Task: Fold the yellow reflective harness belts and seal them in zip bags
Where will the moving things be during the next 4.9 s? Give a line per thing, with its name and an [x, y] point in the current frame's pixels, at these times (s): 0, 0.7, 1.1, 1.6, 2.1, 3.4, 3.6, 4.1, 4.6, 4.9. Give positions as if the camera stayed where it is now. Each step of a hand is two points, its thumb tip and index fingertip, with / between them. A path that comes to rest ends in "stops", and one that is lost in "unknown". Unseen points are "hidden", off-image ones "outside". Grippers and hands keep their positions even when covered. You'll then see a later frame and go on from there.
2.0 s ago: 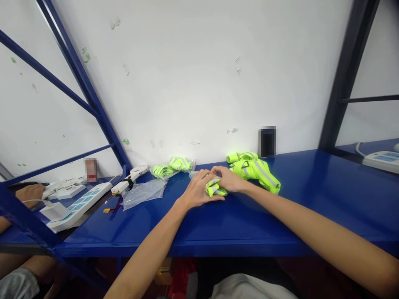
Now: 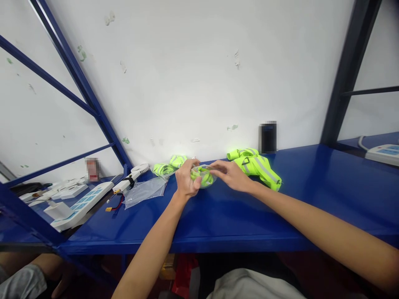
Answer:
yellow reflective harness belt: [203, 176] [205, 175] [205, 183] [199, 186] stops
clear zip bag: [203, 175] [207, 174] [207, 181] stops
left hand: [203, 174]/[200, 165] [198, 164]/[203, 162] [207, 164]/[208, 166] [209, 162]/[208, 166] [209, 162]/[209, 166] [211, 164]/[211, 167] [207, 162]/[209, 166] [205, 160]/[207, 166] stops
right hand: [212, 172]/[208, 170] [218, 162]/[211, 158] [210, 166]/[206, 166] [213, 166]/[212, 164] [212, 167]/[209, 170] [211, 167]/[208, 169] [211, 170]/[209, 173] stops

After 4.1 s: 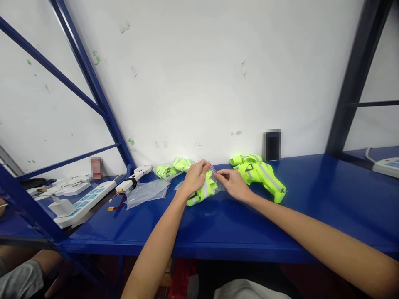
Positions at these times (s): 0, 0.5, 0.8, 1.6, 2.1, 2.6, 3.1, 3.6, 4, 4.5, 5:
left hand: [209, 164]/[211, 170] [209, 164]/[211, 170] [209, 164]/[211, 169] [210, 165]/[213, 169] [214, 169]/[215, 171] [204, 164]/[205, 166] [203, 163]/[204, 165] [204, 164]/[205, 166] [204, 164]/[206, 166] [201, 163]/[202, 165] [207, 165]/[208, 167]

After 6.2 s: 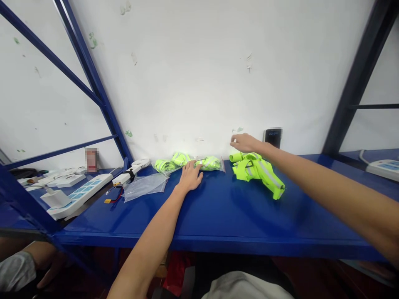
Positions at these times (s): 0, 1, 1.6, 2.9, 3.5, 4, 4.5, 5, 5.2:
yellow reflective harness belt: [259, 171] [235, 189] [226, 185] [216, 161] [235, 223] [240, 219] [228, 223] [226, 219] [227, 222]
left hand: [203, 173]/[204, 167] [225, 179]/[226, 171] [208, 165]/[214, 168] [197, 157]/[194, 141] unknown
right hand: [230, 142]/[231, 143] [232, 187]/[226, 175] [227, 184]/[223, 177] [279, 119]/[266, 121] [238, 201]/[227, 188] [229, 158]/[225, 156] [240, 188]/[223, 167] [230, 159]/[223, 155] [229, 155]/[226, 155]

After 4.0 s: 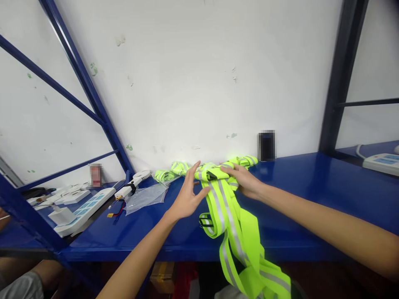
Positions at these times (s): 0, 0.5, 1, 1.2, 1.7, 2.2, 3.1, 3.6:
yellow reflective harness belt: [233, 226] [217, 232] [221, 227] [224, 230] [230, 231] [232, 231] [223, 230] [240, 233]
left hand: [208, 185]/[201, 164] [204, 181]/[207, 180] unknown
right hand: [221, 166]/[219, 164] [229, 195]/[213, 177] [223, 166]/[216, 163] [223, 163]/[220, 162] [224, 167]/[223, 168] [223, 167]/[224, 168] [222, 179]/[215, 175] [228, 177]/[233, 182]

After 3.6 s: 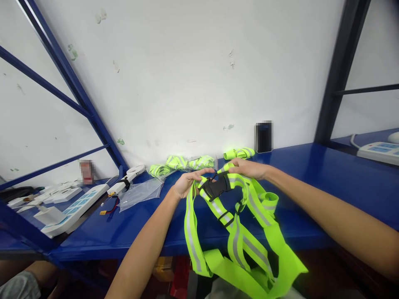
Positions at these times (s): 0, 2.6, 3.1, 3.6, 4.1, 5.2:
yellow reflective harness belt: [237, 226] [214, 222] [218, 219] [217, 219] [216, 218] [220, 212]
left hand: [200, 181]/[213, 172] [196, 165]/[204, 163] [208, 168]/[207, 164] [209, 170]/[206, 163] [197, 164]/[204, 160] [208, 173]/[205, 160]
right hand: [225, 170]/[230, 175] [210, 175]/[208, 170] [218, 166]/[215, 156] [217, 169]/[209, 161] [214, 171]/[214, 158] [216, 168]/[217, 155]

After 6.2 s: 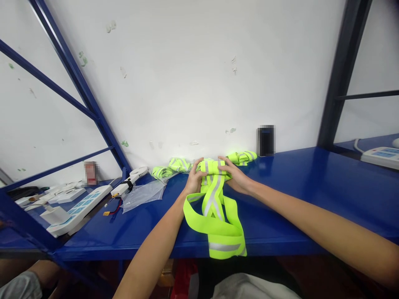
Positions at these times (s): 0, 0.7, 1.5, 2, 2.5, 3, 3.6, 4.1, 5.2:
yellow reflective harness belt: [216, 203] [212, 196] [222, 189] [218, 180] [217, 174] [220, 166] [219, 161] [215, 165] [214, 180]
left hand: [207, 173]/[203, 159] [207, 179]/[206, 163] [208, 167]/[217, 168] [213, 173]/[203, 156] [215, 171]/[217, 166] [222, 177]/[221, 168] [218, 171]/[220, 166] [213, 187]/[214, 166] [213, 185]/[211, 171]
right hand: [220, 168]/[217, 159] [215, 180]/[215, 164] [220, 174]/[212, 166] [216, 168]/[214, 156] [216, 171]/[219, 156] [222, 159]/[226, 149] [222, 152]/[228, 143] [222, 158]/[225, 146] [223, 189]/[215, 175]

